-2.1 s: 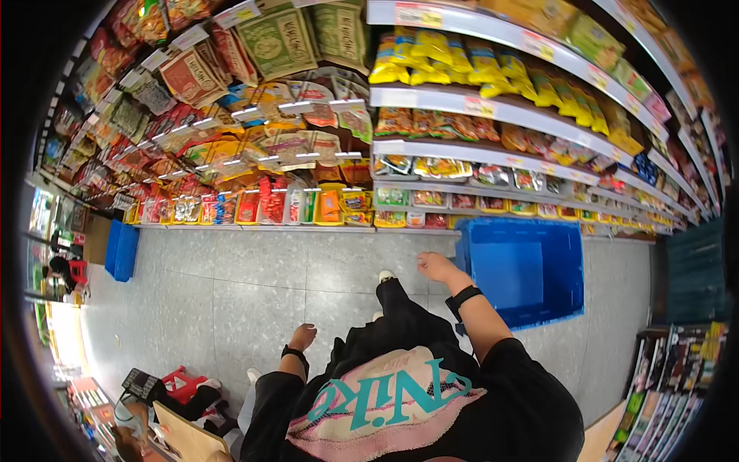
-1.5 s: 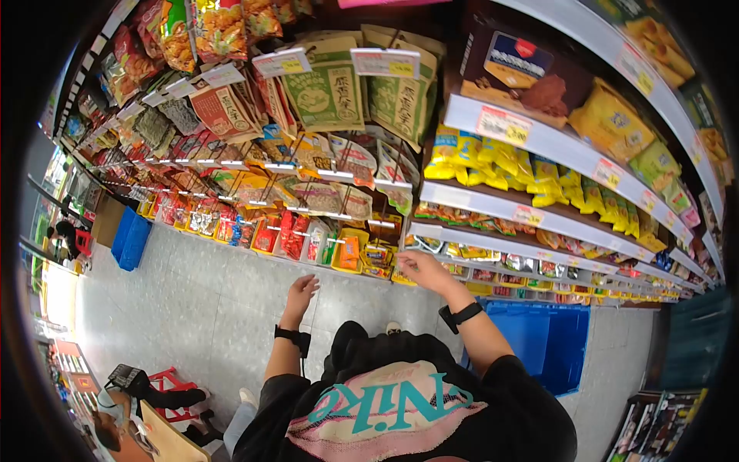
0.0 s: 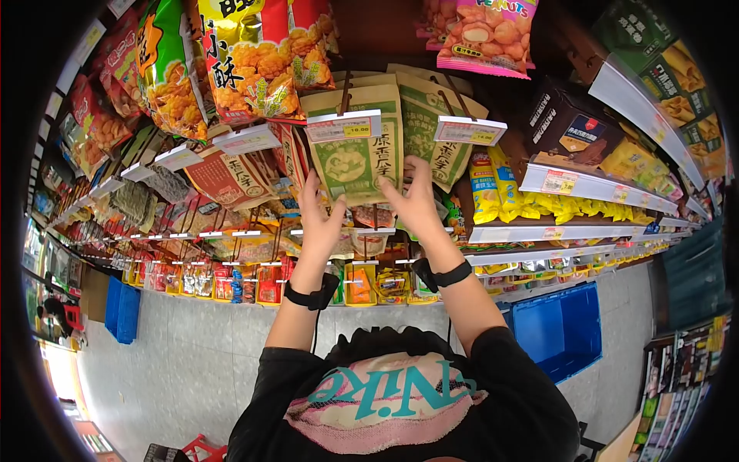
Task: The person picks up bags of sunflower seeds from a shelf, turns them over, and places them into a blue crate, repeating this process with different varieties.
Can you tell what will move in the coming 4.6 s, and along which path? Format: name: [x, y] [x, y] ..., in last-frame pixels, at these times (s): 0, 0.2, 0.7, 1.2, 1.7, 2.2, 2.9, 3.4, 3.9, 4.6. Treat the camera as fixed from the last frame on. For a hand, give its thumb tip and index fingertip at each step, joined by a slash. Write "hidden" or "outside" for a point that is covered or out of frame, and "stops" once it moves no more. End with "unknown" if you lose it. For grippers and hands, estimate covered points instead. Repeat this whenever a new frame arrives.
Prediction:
green and tan sunflower seed bag: [356, 150] [359, 162] [359, 170] [360, 189] [362, 205] [362, 227] [337, 245] [334, 246] [329, 250] [340, 250]
green and tan sunflower seed bag: hidden hidden hidden [357, 105] [357, 105] [357, 105] [352, 135] [350, 139] [350, 160] [350, 175]
left hand: [342, 197]/[312, 170] [341, 196]/[321, 176] [339, 208]/[326, 184] [340, 235]/[327, 206] [348, 244]/[338, 217] [347, 260]/[339, 235] [323, 280]/[314, 257] [320, 281]/[313, 259] [314, 286]/[304, 259] [323, 288]/[315, 258]
right hand: [384, 180]/[405, 160] [386, 184]/[406, 170] [390, 194]/[399, 168] [396, 222]/[403, 191] [398, 235]/[405, 206] [440, 186]/[477, 158] [377, 159]/[404, 133] [380, 157]/[386, 150] [391, 186]/[396, 174] [393, 207]/[391, 189]

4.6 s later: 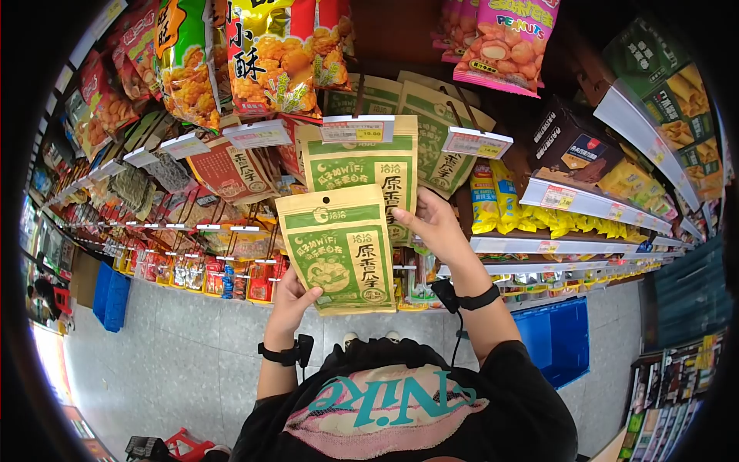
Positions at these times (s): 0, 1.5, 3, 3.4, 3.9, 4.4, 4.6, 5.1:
green and tan sunflower seed bag: [338, 252] [348, 245] [572, 325] [525, 356] [498, 349] [497, 353] [500, 354] [512, 347]
green and tan sunflower seed bag: [364, 177] [347, 237] [576, 323] [528, 355] [502, 346] [499, 350] [501, 351] [522, 351]
left hand: [321, 288]/[314, 258] [327, 279]/[318, 253] [504, 340]/[506, 322] [493, 338]/[488, 327] [476, 338]/[469, 329] [478, 334]/[469, 327] [484, 334]/[475, 327] [458, 303]/[452, 290]
right hand: [397, 212]/[394, 194] [399, 258]/[392, 236] [570, 344]/[577, 329] [525, 361]/[533, 357] [500, 353]/[507, 351] [502, 361]/[509, 355] [503, 361]/[504, 357] [535, 332]/[533, 330]

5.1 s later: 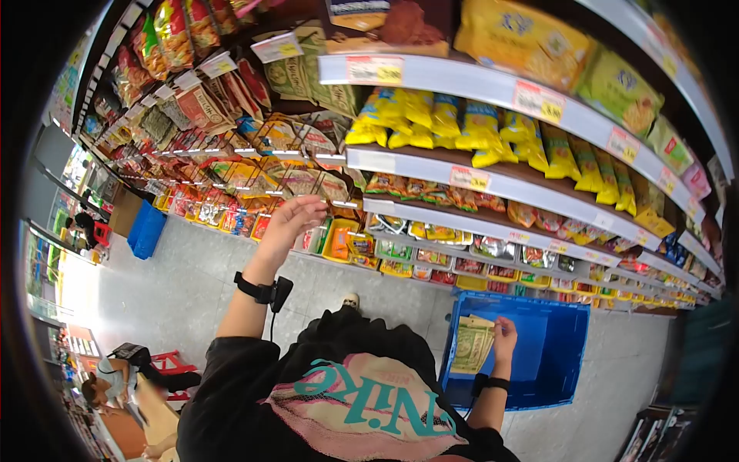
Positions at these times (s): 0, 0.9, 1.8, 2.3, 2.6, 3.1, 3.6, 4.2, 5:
large green sunflower seed bag: [327, 79] [327, 79] [326, 67] [303, 76] [291, 90] [282, 105] [279, 106] [288, 133] [387, 238]
left hand: [312, 209]/[319, 200] [287, 91]/[293, 79] [302, 75]/[308, 61] [276, 85]/[280, 64] [261, 102]/[264, 76] [252, 115]/[262, 95] [249, 118]/[260, 99] [253, 140]/[261, 120] [266, 145]/[281, 134]
right hand: [496, 321]/[497, 319] [300, 114]/[338, 82] [316, 102]/[350, 73] [296, 113]/[325, 82] [290, 123]/[327, 90] [284, 139]/[311, 95] [283, 144]/[303, 94] [293, 166]/[327, 133] [393, 276]/[412, 254]

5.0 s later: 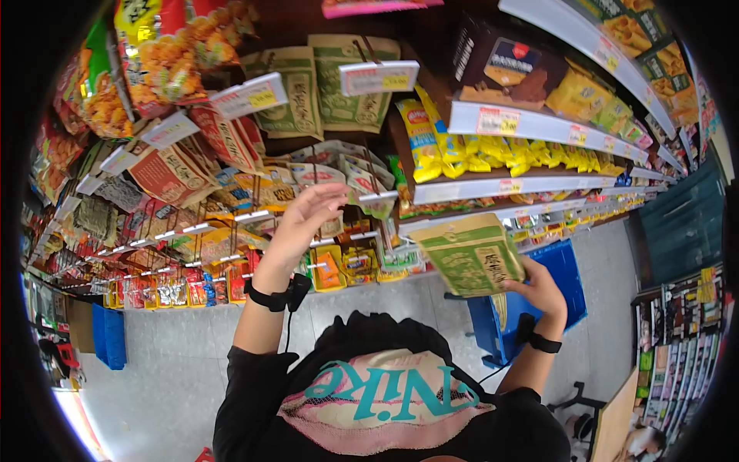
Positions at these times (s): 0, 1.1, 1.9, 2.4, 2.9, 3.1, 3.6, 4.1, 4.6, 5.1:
large green sunflower seed bag: [471, 256] [502, 300] hidden hidden hidden hidden hidden hidden hidden [505, 306]
green and tan sunflower seed bag: [286, 95] [286, 95] [286, 95] [286, 95] [290, 96] [291, 101] [286, 131] [279, 159] [333, 179] [485, 251]
left hand: [336, 205]/[342, 186] [437, 241]/[433, 229] [347, 195]/[350, 185] [275, 212]/[282, 199] unknown
right hand: [503, 284]/[506, 262] [490, 319]/[493, 316] [470, 262]/[457, 259] [303, 127]/[326, 98] [292, 122]/[304, 103] [300, 122]/[313, 106] [316, 148]/[324, 126] [314, 182]/[312, 155] [368, 209]/[365, 182] [509, 268]/[507, 250]

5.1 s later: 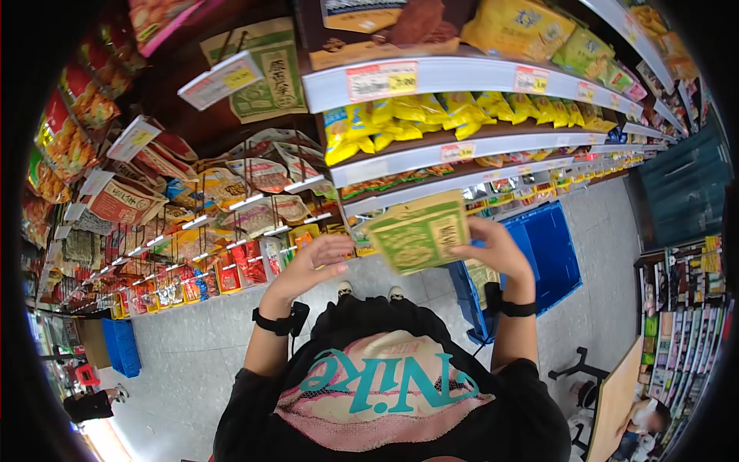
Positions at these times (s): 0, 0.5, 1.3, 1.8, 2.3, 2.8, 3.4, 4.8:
green and tan sunflower seed bag: [420, 234] [508, 269] [481, 272] stops
large green sunflower seed bag: [261, 73] [261, 73] [261, 73] [261, 73] [261, 73] [261, 73] [262, 74] [250, 139]
left hand: [346, 269]/[347, 241] [373, 254]/[375, 244] [360, 240]/[362, 231] [341, 236]/[344, 226] [323, 217]/[325, 206] [241, 116]/[232, 105] [255, 97]/[241, 85] [230, 157]/[228, 144]
right hand: [456, 251]/[453, 229] [513, 275]/[525, 266] [476, 291]/[479, 289] [478, 289]/[484, 286] [478, 285]/[483, 286] [487, 275]/[486, 277] [486, 252]/[486, 250] [460, 243]/[459, 240]

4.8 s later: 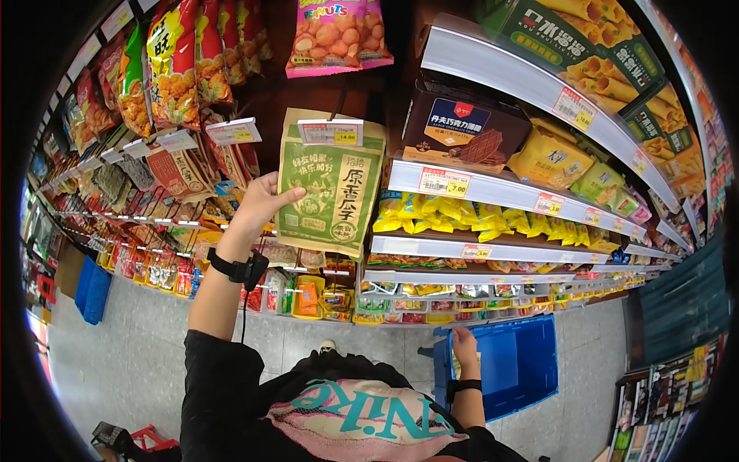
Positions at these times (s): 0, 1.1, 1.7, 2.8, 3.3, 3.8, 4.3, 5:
large green sunflower seed bag: [329, 185] [329, 187] [329, 183] [328, 181] [319, 204] [368, 268] [476, 336] [468, 368]
left hand: [303, 190]/[302, 179] [300, 197]/[299, 182] [300, 193]/[300, 178] [300, 194]/[301, 179] [296, 220]/[296, 208] [339, 286]/[343, 269] [396, 324]/[402, 311] [388, 328]/[387, 322]
right hand: [455, 332]/[454, 329] [447, 332]/[448, 329] [447, 334]/[447, 330] [413, 307]/[409, 301] [352, 270]/[362, 241] [391, 318]/[396, 295] [488, 361]/[494, 352] [466, 377]/[474, 377]

